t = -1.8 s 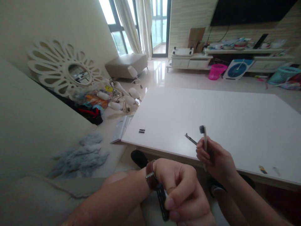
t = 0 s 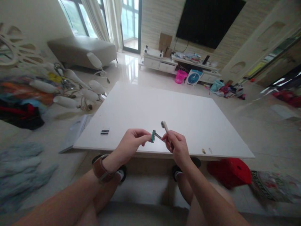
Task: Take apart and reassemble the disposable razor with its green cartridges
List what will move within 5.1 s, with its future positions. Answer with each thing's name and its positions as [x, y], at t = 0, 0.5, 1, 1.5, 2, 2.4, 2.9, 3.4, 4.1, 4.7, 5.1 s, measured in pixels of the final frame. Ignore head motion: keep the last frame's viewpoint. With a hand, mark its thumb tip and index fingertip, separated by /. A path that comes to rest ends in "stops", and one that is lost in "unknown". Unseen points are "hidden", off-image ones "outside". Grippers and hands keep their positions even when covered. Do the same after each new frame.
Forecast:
white toothbrush with dark bristles: [167, 132] [166, 130] [167, 127] [155, 139] [167, 146] [176, 140] [149, 138] [146, 137] [140, 136] stops
green razor cartridge: [153, 136] [147, 135] [140, 135] [140, 137] [137, 147] [137, 147] [142, 138] [146, 131] [174, 135] [181, 139] [173, 140]
left hand: [153, 137]/[153, 141] [151, 134]/[150, 137] [142, 132]/[143, 134] [137, 133]/[137, 135] [133, 139]/[133, 140] [134, 138]/[134, 141] [141, 127]/[141, 128] [148, 119]/[147, 120] [168, 131]/[169, 133] [172, 166]/[173, 163] [173, 141]/[174, 138]
right hand: [168, 131]/[163, 141] [164, 133]/[161, 136] [168, 129]/[163, 129] [154, 139]/[153, 139] [167, 147]/[165, 146] [179, 143]/[171, 139] [150, 139]/[148, 138] [152, 121]/[149, 121] [169, 127]/[170, 126] [181, 136]/[182, 136] [162, 122]/[161, 124]

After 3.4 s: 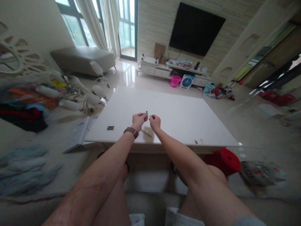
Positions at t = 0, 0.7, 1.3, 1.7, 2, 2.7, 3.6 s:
green razor cartridge: [147, 115] [168, 121] [175, 130] [169, 129] [162, 128] hidden hidden
green razor cartridge: [111, 127] [111, 127] [111, 127] [111, 127] [111, 127] [110, 128] [158, 116]
left hand: [148, 114]/[147, 115] [164, 124]/[165, 125] [168, 148]/[169, 147] [167, 127]/[168, 126] [159, 120]/[161, 118] [159, 117]/[161, 114] [154, 116]/[155, 114]
right hand: [150, 117]/[148, 118] [165, 121]/[166, 120] [176, 130]/[177, 130] [159, 118]/[159, 119] [116, 125]/[115, 124] [109, 128]/[109, 129] [159, 118]/[162, 118]

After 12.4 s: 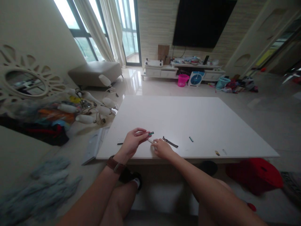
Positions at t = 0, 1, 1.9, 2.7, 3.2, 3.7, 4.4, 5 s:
white toothbrush with dark bristles: [155, 144] [171, 132] [167, 136] [165, 137] stops
green razor cartridge: [151, 133] [152, 134] [156, 137] [153, 134] stops
left hand: [149, 134]/[145, 132] [151, 135]/[147, 132] [157, 140]/[152, 137] [154, 135]/[152, 134] [154, 136]/[154, 134] [155, 136]/[154, 134] [154, 135]/[152, 137] [153, 139]/[151, 140]
right hand: [155, 149]/[152, 148] [166, 134]/[167, 137] [157, 135]/[156, 138] [153, 137]/[154, 141] [153, 137]/[154, 141] [154, 135]/[153, 140] [153, 136]/[152, 143] [156, 136]/[156, 139]

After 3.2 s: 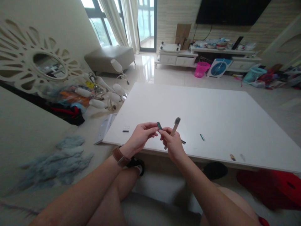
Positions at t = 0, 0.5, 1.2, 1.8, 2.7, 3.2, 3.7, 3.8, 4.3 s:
white toothbrush with dark bristles: [173, 132] [173, 133] [170, 134] [171, 134] [158, 150] stops
left hand: [160, 129]/[160, 127] [161, 128]/[161, 127] [160, 127]/[158, 129] [159, 132]/[157, 133] [155, 147]/[154, 150] stops
right hand: [159, 130]/[160, 134] [160, 128]/[159, 133] [159, 128]/[157, 136] [162, 128]/[162, 132] [152, 143]/[152, 144] stops

